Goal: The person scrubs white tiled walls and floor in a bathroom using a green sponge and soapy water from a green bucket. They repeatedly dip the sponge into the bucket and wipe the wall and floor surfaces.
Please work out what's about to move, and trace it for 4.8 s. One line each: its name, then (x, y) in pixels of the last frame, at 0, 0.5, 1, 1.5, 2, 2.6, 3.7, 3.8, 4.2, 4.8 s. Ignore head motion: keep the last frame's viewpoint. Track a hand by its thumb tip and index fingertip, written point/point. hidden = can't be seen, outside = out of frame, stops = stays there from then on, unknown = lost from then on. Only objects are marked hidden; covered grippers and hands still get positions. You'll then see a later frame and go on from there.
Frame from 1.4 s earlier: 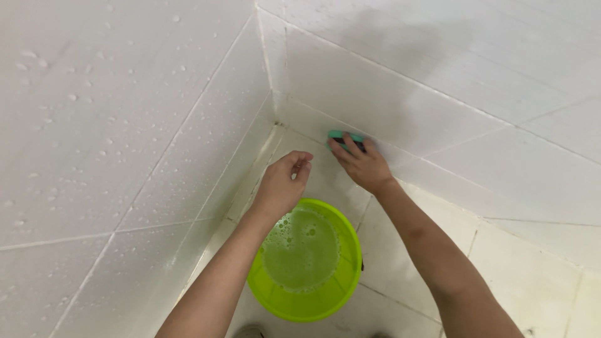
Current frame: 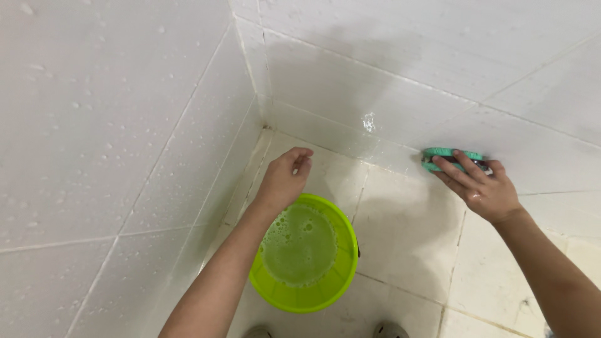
green sponge scrubber: (454, 161) (352, 124) (454, 172) (316, 226) (300, 238) (301, 126) (301, 102) (283, 92) (284, 108) (364, 153)
left hand: (308, 161)/(309, 153) (303, 168)/(304, 160) (305, 171)/(305, 162) (301, 191)/(301, 181) (293, 190)/(292, 184) (300, 190)/(303, 186) (318, 201)/(312, 199) (317, 197)/(313, 196) (312, 200)/(308, 197) (311, 200)/(309, 199)
right hand: (452, 175)/(433, 165) (354, 145)/(337, 132) (458, 186)/(436, 175) (330, 245)/(305, 223) (297, 247)/(293, 216) (295, 140)/(299, 110) (302, 127)/(289, 113) (285, 122)/(275, 108) (285, 132)/(282, 124) (368, 172)/(355, 161)

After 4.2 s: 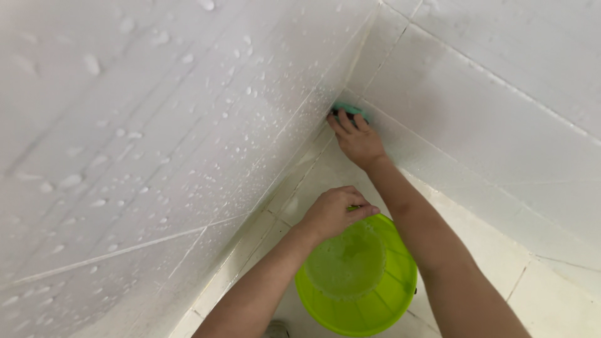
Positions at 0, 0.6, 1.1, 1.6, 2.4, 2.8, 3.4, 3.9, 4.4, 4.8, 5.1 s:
green sponge scrubber: (349, 115) (417, 176) (392, 139) (448, 156) (423, 100) (510, 170) (458, 132) (541, 188) (462, 133) (506, 142) (549, 157)
lime green plastic bucket: (356, 272) (355, 271) (362, 271) (365, 272) (396, 280) stops
left hand: (375, 213)/(367, 209) (371, 213)/(365, 211) (377, 212)/(368, 209) (375, 211)/(363, 209) (391, 185)/(372, 199) (400, 152)/(396, 167) (374, 165)/(380, 165) (387, 161)/(391, 161) (395, 164)/(395, 157) (388, 167)/(384, 141) (395, 165)/(379, 169)
right hand: (345, 138)/(343, 130) (417, 196)/(405, 182) (387, 161)/(378, 147) (448, 177)/(427, 159) (422, 133)/(407, 113) (514, 195)/(487, 176) (452, 159)/(433, 136) (537, 210)/(512, 190) (458, 160)/(438, 137) (503, 171)/(476, 146) (547, 178)/(518, 159)

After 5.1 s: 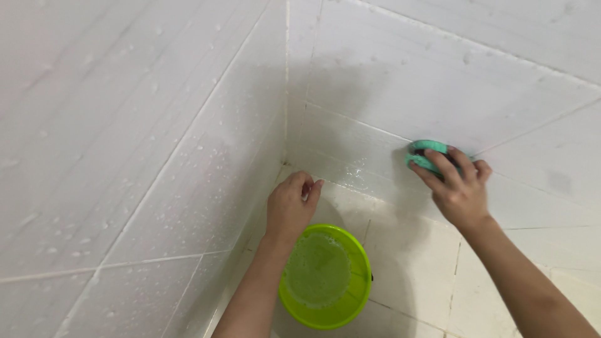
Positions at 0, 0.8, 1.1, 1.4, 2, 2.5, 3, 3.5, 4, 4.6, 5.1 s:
green sponge scrubber: (432, 157) (420, 160) (398, 152) (326, 124) (411, 180) (529, 191) (416, 161) (559, 193) (438, 137) (596, 190) (450, 158)
left hand: (320, 183)/(308, 188) (307, 175)/(297, 190) (306, 182)/(296, 197) (305, 182)/(293, 197) (328, 184)/(315, 197) (356, 186)/(342, 195) (381, 189)/(366, 198) (389, 189)/(374, 197) (392, 187)/(375, 195) (395, 187)/(377, 197) (404, 184)/(386, 194)
right hand: (436, 172)/(410, 162) (421, 176)/(399, 164) (400, 169)/(377, 154) (323, 147)/(309, 132) (412, 195)/(394, 182) (512, 198)/(514, 199) (411, 172)/(404, 163) (529, 196)/(569, 193) (427, 151)/(434, 136) (566, 181)/outside (433, 169)/(446, 158)

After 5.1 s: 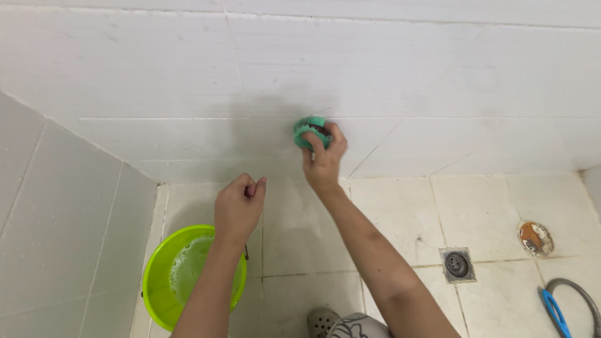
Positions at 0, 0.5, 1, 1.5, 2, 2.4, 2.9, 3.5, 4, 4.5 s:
green sponge scrubber: (314, 133) (404, 144) (277, 154) (351, 160) (318, 185) (262, 219) (219, 234) (216, 242) (218, 262) (212, 265)
lime green plastic bucket: (194, 278) (194, 278) (194, 278) (194, 278) (194, 278) (194, 278) (194, 278) (194, 278) (169, 331) (174, 320)
left hand: (263, 179)/(249, 195) (257, 183)/(242, 198) (259, 185)/(244, 199) (257, 188)/(243, 203) (254, 186)/(242, 205) (186, 194)/(200, 206) (123, 232)/(143, 238) (133, 290)/(134, 286) (157, 322)/(139, 298) (157, 318)/(142, 295)
right hand: (307, 148)/(306, 136) (385, 143)/(414, 140) (279, 168)/(263, 161) (355, 174)/(339, 168) (315, 197)/(318, 169) (268, 221)/(255, 190) (214, 223)/(205, 211) (206, 245)/(207, 237) (207, 271)/(215, 253) (205, 275)/(208, 253)

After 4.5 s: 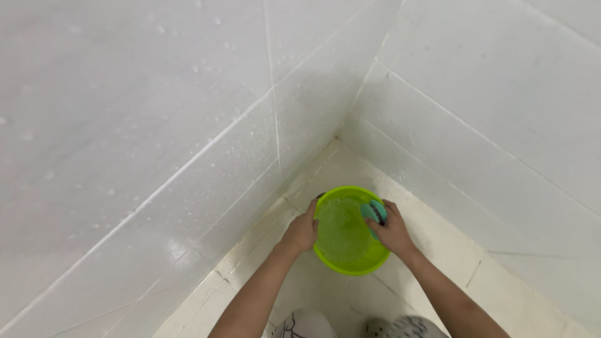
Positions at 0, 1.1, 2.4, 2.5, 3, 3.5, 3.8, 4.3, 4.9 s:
green sponge scrubber: (375, 217) (374, 173) (355, 179) (353, 177) (331, 197) (338, 201) (354, 192) (366, 182) (380, 167)
lime green plastic bucket: (352, 231) (360, 195) stops
left hand: (316, 222)/(312, 199) (326, 193)/(316, 172) (325, 202)/(323, 192) (319, 203)/(317, 193) (310, 206)/(308, 195) (299, 205)/(299, 197) (299, 196)/(302, 190) (311, 187)/(314, 182) (319, 162)/(322, 156)
right hand: (367, 220)/(374, 206) (370, 180)/(375, 167) (352, 189)/(355, 165) (349, 186)/(354, 163) (328, 207)/(326, 188) (347, 186)/(333, 191) (362, 180)/(343, 181) (374, 172)/(354, 171) (387, 157)/(365, 155)

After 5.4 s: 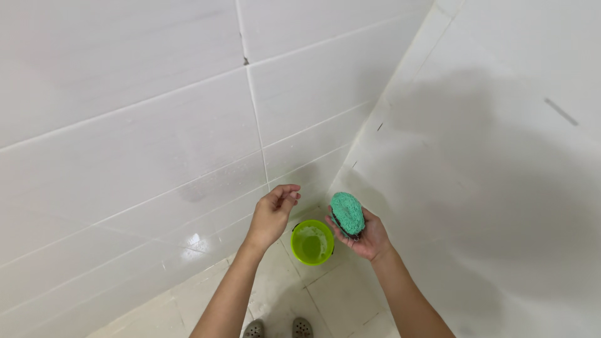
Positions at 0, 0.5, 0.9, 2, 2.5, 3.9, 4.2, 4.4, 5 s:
green sponge scrubber: (347, 214) (358, 211) (357, 198) (307, 7) outside outside (249, 7) outside outside
left hand: (292, 195)/(298, 190) (298, 197)/(304, 190) (273, 183)/(281, 177) (229, 128)/(238, 123) (222, 107)/(230, 103) (220, 103)/(228, 101) (231, 100)/(238, 97) (233, 99)/(241, 97) (215, 108)/(223, 104)
right hand: (357, 205)/(336, 203) (368, 203)/(345, 204) (364, 193)/(343, 189) (297, 14)/outside (231, 10)/outside outside (250, 42)/outside (263, 36)/outside outside

